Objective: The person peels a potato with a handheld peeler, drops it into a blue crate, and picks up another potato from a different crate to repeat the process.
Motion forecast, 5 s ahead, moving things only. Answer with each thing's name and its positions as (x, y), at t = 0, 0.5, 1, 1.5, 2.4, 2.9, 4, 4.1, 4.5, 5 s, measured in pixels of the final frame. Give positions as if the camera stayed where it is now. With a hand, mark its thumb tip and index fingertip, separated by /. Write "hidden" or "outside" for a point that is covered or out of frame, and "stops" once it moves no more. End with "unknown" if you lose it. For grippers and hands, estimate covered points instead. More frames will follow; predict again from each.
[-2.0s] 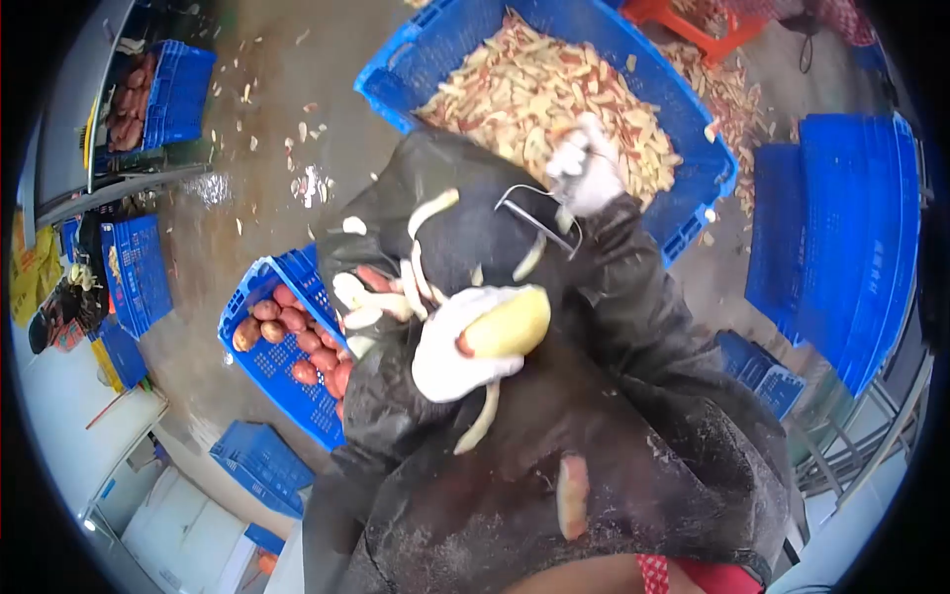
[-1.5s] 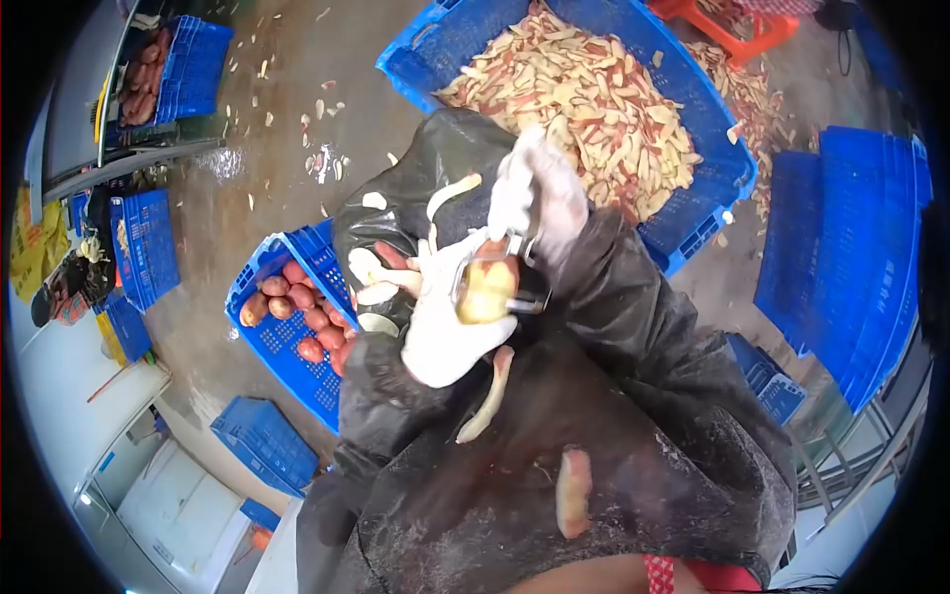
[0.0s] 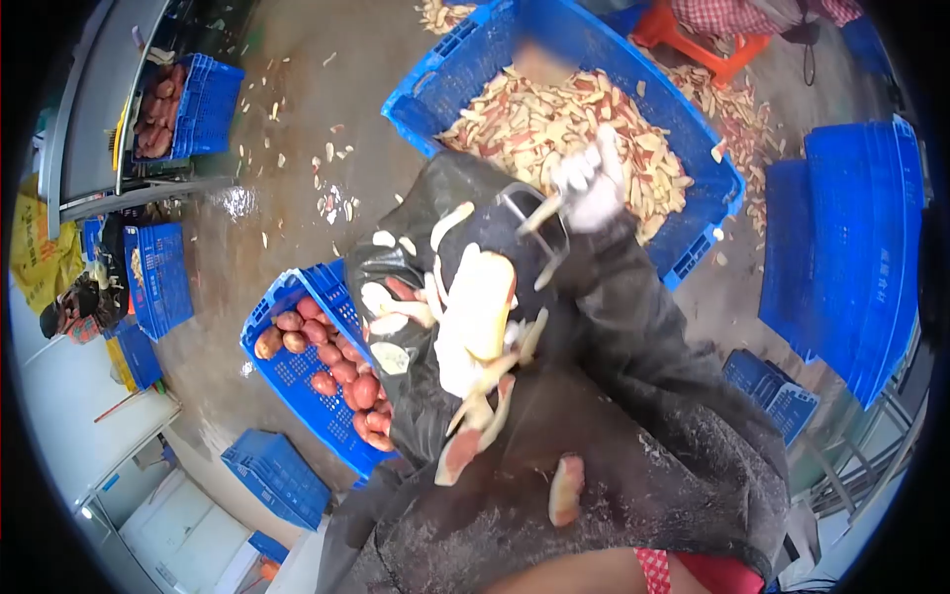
metal Y-shaped peeler: (543, 209) (533, 235) (548, 222) (539, 256) (531, 307) (494, 279) (502, 292) (502, 285) (499, 267) (484, 294)
red-skinned potato: (487, 303) (499, 313) (497, 299) (487, 301) (498, 330) (99, 267) hidden hidden hidden hidden
blue crate of unpeeled potatoes: (322, 362) (322, 362) (322, 362) (322, 362) (322, 362) (322, 362) (304, 370) (312, 375) (320, 375) (319, 338)
left hand: (518, 353)/(484, 290) (523, 345)/(509, 280) (488, 329)/(504, 293) (489, 326)/(522, 293) (517, 352)/(519, 314) (139, 308)/(131, 267) (347, 313)/(320, 303) (360, 321)/(330, 308) (377, 352)/(359, 333) (367, 365)/(350, 358)
right hand: (604, 139)/(585, 170) (572, 148)/(565, 181) (607, 143)/(598, 175) (615, 139)/(597, 184) (613, 138)/(605, 185) (502, 128)/(509, 174) (485, 194)/(495, 232) (483, 197)/(494, 228) (473, 168)/(473, 205) (491, 192)/(486, 231)

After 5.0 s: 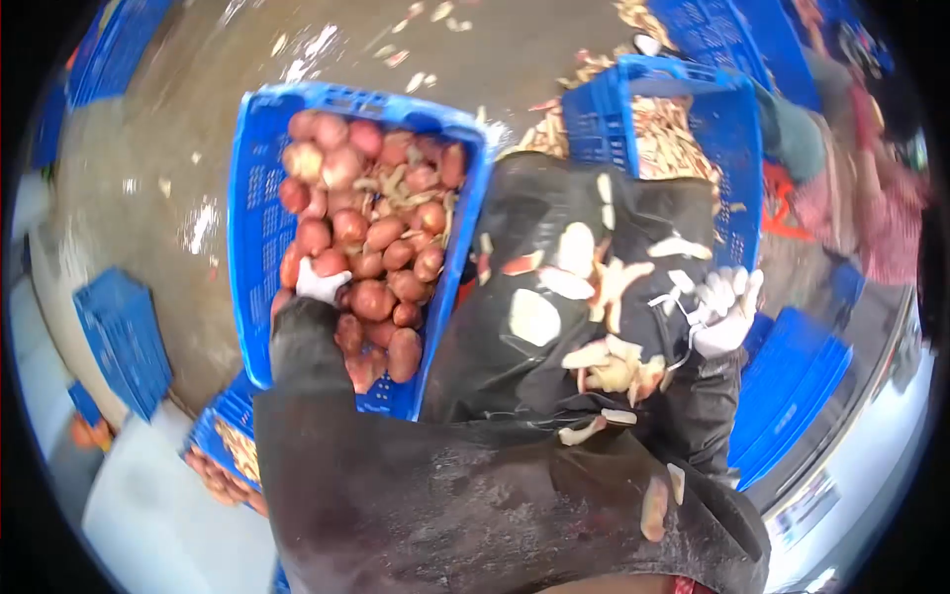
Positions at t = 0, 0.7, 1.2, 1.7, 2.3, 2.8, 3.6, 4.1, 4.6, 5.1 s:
metal Y-shaped peeler: (680, 324) (731, 302) (730, 285) (732, 285) (723, 312) (731, 340) (753, 300) (730, 310) (740, 340) (737, 335)
red-skinned potato: hidden (706, 344) (699, 318) (707, 317) (705, 329) (674, 340) (706, 330) (678, 320) (711, 353) (698, 363)
left hand: (345, 274)/(321, 253) (691, 374)/(718, 322) (689, 356)/(703, 288) (699, 347)/(711, 292) (701, 353)/(711, 282) (686, 329)/(656, 306) (696, 355)/(715, 290) (686, 317)/(666, 296) (708, 380)/(715, 341) (695, 379)/(705, 353)
right hand: (762, 275)/(742, 294) (772, 280)/(757, 296) (764, 264)/(757, 280) (772, 265)/(763, 280) (781, 278)/(766, 293) (776, 282)/(769, 305) (785, 279)/(776, 293) (778, 277)/(763, 294) (794, 280)/(780, 302) (778, 303)/(761, 320)

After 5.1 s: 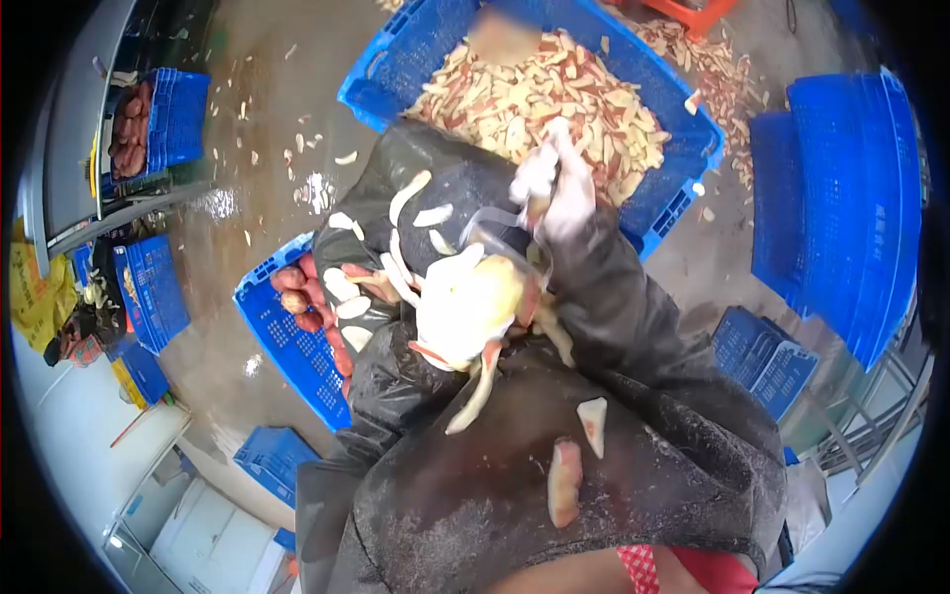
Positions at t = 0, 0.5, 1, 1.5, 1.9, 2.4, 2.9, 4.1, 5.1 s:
metal Y-shaped peeler: (514, 230) (505, 218) (470, 253) (485, 222) (482, 207) (483, 205) (462, 258) (485, 180) (474, 207)
red-skinned potato: (490, 294) (469, 287) (466, 278) (454, 256) (442, 259) (455, 278) (448, 272) (450, 273) (418, 305)
left hand: (504, 310)/(498, 275) (497, 311)/(482, 266) (490, 303)/(459, 249) (438, 285)/(427, 242) (393, 257)/(435, 241) (487, 301)/(436, 255) (464, 303)/(432, 239) (450, 289)/(444, 247) (432, 302)/(424, 266)
right hand: (573, 130)/(560, 175) (562, 118)/(553, 157) (518, 118)/(506, 166) (539, 99)/(531, 141) (543, 88)/(533, 129) (541, 101)/(529, 133) (528, 105)/(521, 146) (534, 90)/(528, 127) (532, 66)/(539, 121)

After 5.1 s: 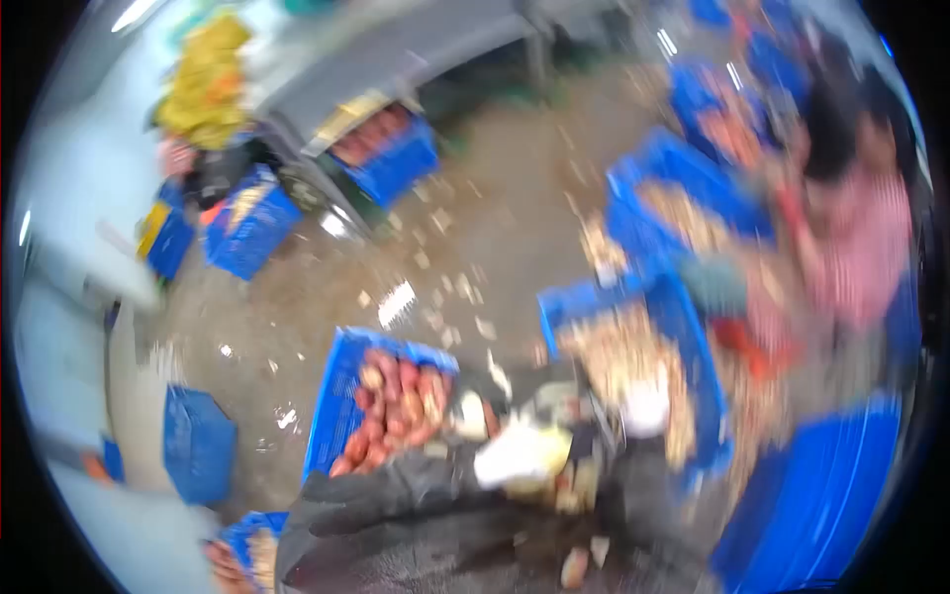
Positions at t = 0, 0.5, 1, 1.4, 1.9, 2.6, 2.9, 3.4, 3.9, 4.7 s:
metal Y-shaped peeler: (606, 423) (568, 443) (569, 434) (563, 435) (609, 425) (597, 435) (597, 441) (594, 439) (605, 419) (593, 463)
red-skinned potato: hidden hidden (411, 395) (410, 395) (552, 447) (573, 448) (571, 456) (569, 449) (570, 449) (580, 471)
left hand: (551, 455)/(559, 435) (346, 308)/(345, 299) (422, 407)/(402, 387) (423, 396)/(407, 387) (557, 466)/(545, 430) (573, 481)/(571, 436) (570, 486)/(570, 435) (563, 464)/(561, 432) (570, 465)/(570, 428) (571, 500)/(583, 465)
right hand: (672, 376)/(661, 402) (618, 392)/(601, 406) (611, 386)/(591, 393) (603, 381)/(588, 394) (664, 386)/(650, 410) (654, 392)/(641, 403) (651, 399)/(639, 416) (642, 392)/(631, 410) (660, 389)/(646, 400) (650, 409)/(633, 426)

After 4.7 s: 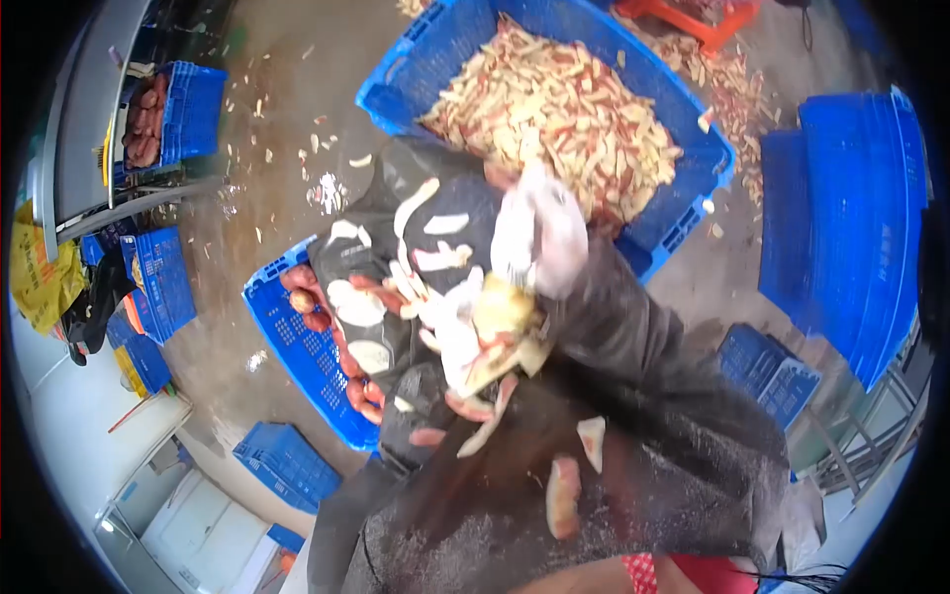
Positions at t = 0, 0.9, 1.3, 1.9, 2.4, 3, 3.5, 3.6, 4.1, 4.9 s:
metal Y-shaped peeler: (512, 290) (506, 258) (521, 228) (529, 194) (524, 226) (485, 216) (501, 216) (480, 285) (458, 303) (499, 262)
red-skinned potato: (502, 309) (488, 296) (479, 292) (480, 294) (484, 291) (467, 286) (455, 299) (460, 302) (465, 319) (481, 331)
left hand: (516, 358)/(501, 297) (500, 357)/(502, 321) (477, 318)/(456, 265) (498, 341)/(484, 277) (500, 318)/(470, 264) (493, 323)/(452, 254) (456, 316)/(463, 268) (458, 325)/(466, 275) (492, 362)/(470, 290) (479, 356)/(466, 277)
right hand: (558, 153)/(546, 195) (564, 145)/(549, 200) (569, 127)/(557, 158) (587, 93)/(581, 125) (613, 108)/(592, 146) (535, 106)/(527, 144) (568, 105)/(553, 149) (535, 135)/(525, 195) (497, 153)/(493, 201) (575, 129)/(552, 177)

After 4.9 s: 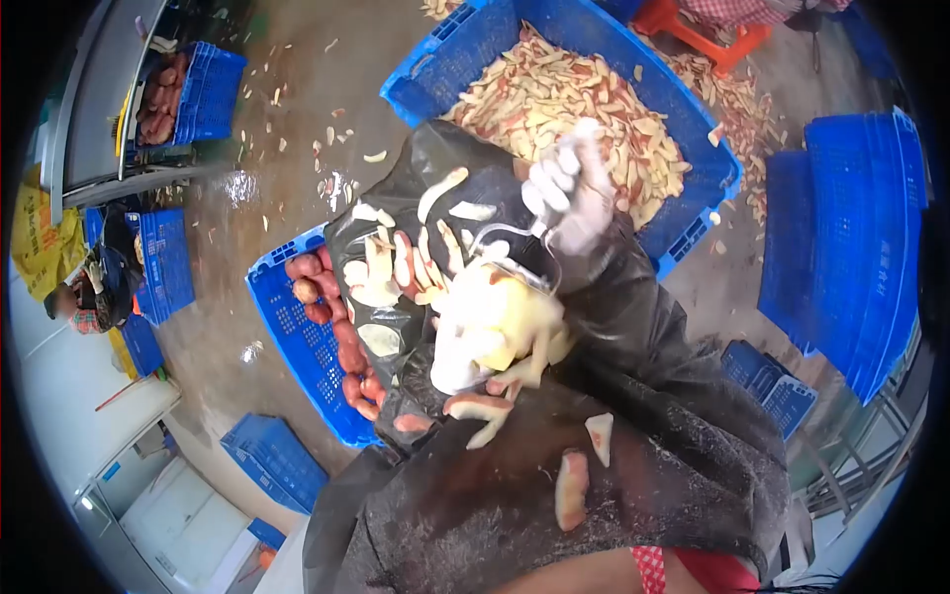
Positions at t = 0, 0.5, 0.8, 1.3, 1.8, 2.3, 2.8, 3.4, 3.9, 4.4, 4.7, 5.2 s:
metal Y-shaped peeler: (522, 247) (509, 299) (527, 246) (550, 212) (466, 282) (490, 227) (479, 266) (446, 269) (448, 288) (516, 269) (532, 224) (548, 180)
red-skinned potato: (499, 316) (497, 313) (497, 315) (484, 300) (448, 274) (418, 362) hidden hidden hidden hidden hidden hidden
red-skinned potato: hidden hidden hidden hidden hidden hidden hidden hidden (374, 319) (495, 286) (499, 271) (497, 264)
left hand: (496, 340)/(486, 263) (485, 322)/(499, 271) (494, 323)/(509, 280) (521, 346)/(505, 276) (471, 312)/(438, 235) (430, 412)/(448, 337) (258, 311)/(237, 313) (428, 389)/(423, 379) (413, 356)/(334, 293) (529, 320)/(473, 245) (519, 313)/(461, 248) (510, 311)/(461, 248)
right hand: (602, 126)/(579, 168) (569, 165)/(561, 223) (606, 116)/(584, 168) (642, 73)/(631, 122) outside/(585, 100) (541, 71)/(525, 118) (526, 167)/(500, 206) (480, 169)/(456, 212) (566, 134)/(536, 210) (588, 137)/(581, 182) (592, 127)/(581, 166) (607, 117)/(602, 151)

